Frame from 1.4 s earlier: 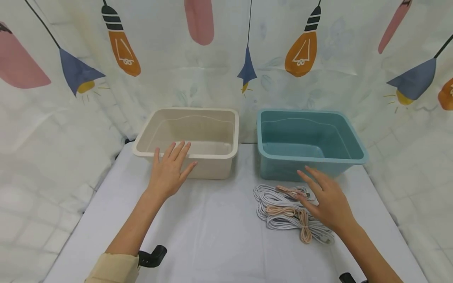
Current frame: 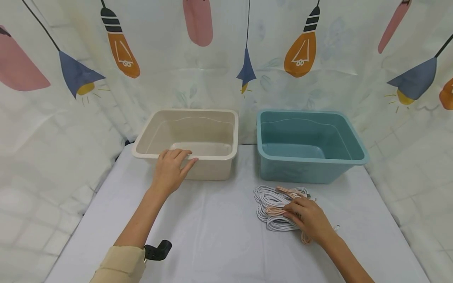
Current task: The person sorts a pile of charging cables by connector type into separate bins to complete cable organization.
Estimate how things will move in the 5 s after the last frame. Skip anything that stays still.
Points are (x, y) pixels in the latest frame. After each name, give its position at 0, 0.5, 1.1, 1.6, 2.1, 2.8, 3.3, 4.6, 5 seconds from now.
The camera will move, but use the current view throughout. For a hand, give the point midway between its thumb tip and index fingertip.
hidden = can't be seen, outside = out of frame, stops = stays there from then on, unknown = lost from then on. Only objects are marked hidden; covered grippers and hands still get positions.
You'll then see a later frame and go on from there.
coiled pink charging cable: (280, 211) (280, 207) (276, 195) (272, 184) (264, 171) (254, 152) (246, 142) (229, 126) (225, 123)
right hand: (279, 216) (278, 212) (275, 203) (269, 191) (262, 177) (251, 158) (243, 148) (224, 129) (220, 126)

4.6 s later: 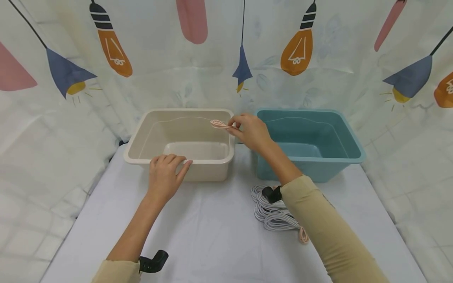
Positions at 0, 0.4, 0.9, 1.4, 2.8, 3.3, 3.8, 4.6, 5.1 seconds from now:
coiled pink charging cable: (225, 126) (221, 123) (214, 117) (208, 121) (206, 146) stops
right hand: (220, 129) (215, 126) (210, 121) (209, 116) (232, 138) (246, 153) (262, 169) (280, 188) (280, 193)

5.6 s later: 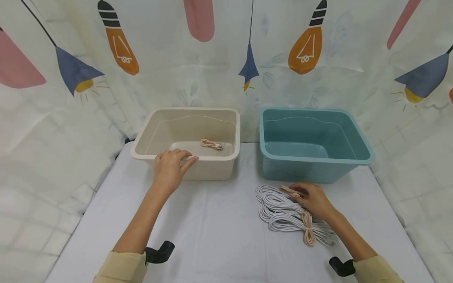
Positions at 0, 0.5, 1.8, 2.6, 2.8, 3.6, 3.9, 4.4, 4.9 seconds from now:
coiled pink charging cable: (294, 193) (294, 192) (285, 179) (270, 155) (264, 150) (243, 131) (236, 128) (226, 123) (221, 118)
right hand: (287, 196) (287, 194) (279, 183) (261, 157) (256, 152) (235, 133) (228, 130) (217, 124) (212, 117)

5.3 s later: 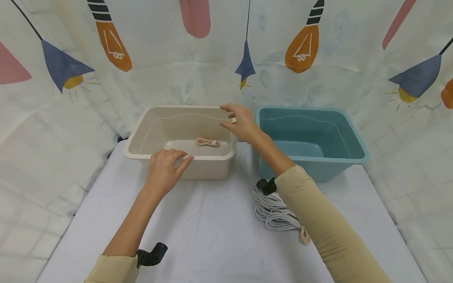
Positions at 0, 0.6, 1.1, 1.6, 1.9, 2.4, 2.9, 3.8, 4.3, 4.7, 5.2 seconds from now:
coiled pink charging cable: (304, 234) (304, 234) (304, 234) (304, 234) (304, 234) (304, 234) (304, 234) (304, 228) (305, 226) (302, 223) (296, 213)
right hand: (212, 115) (228, 127) (240, 144) (255, 160) (262, 169) (273, 185) (284, 206) (292, 220) (293, 217) (292, 214) (287, 205)

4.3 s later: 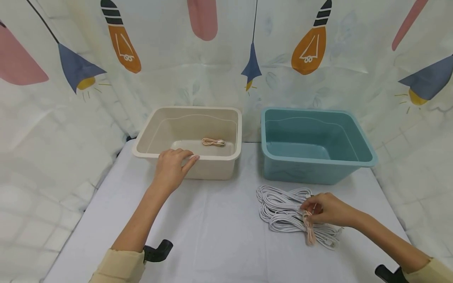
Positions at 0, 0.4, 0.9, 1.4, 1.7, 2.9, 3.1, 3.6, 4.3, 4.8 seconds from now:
coiled pink charging cable: (309, 227) (305, 223) (299, 214) (293, 202) (288, 195) (266, 166) (261, 160) (256, 148) (248, 136) (240, 131)
right hand: (298, 219) (296, 216) (292, 206) (288, 194) (283, 189) (267, 162) (264, 157) (259, 143) (250, 128) (243, 122)

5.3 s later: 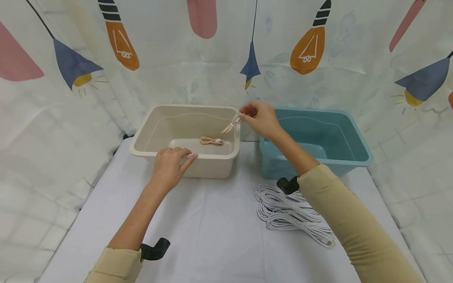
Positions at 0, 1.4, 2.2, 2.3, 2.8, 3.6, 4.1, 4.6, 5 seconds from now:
left hand: (186, 157) (186, 155) (198, 150) (200, 149) (215, 148) (244, 152) (258, 153) (268, 154) (272, 154)
right hand: (233, 114) (238, 116) (253, 132) (255, 136) (267, 151) (281, 174) (285, 187) (283, 199) (280, 206)

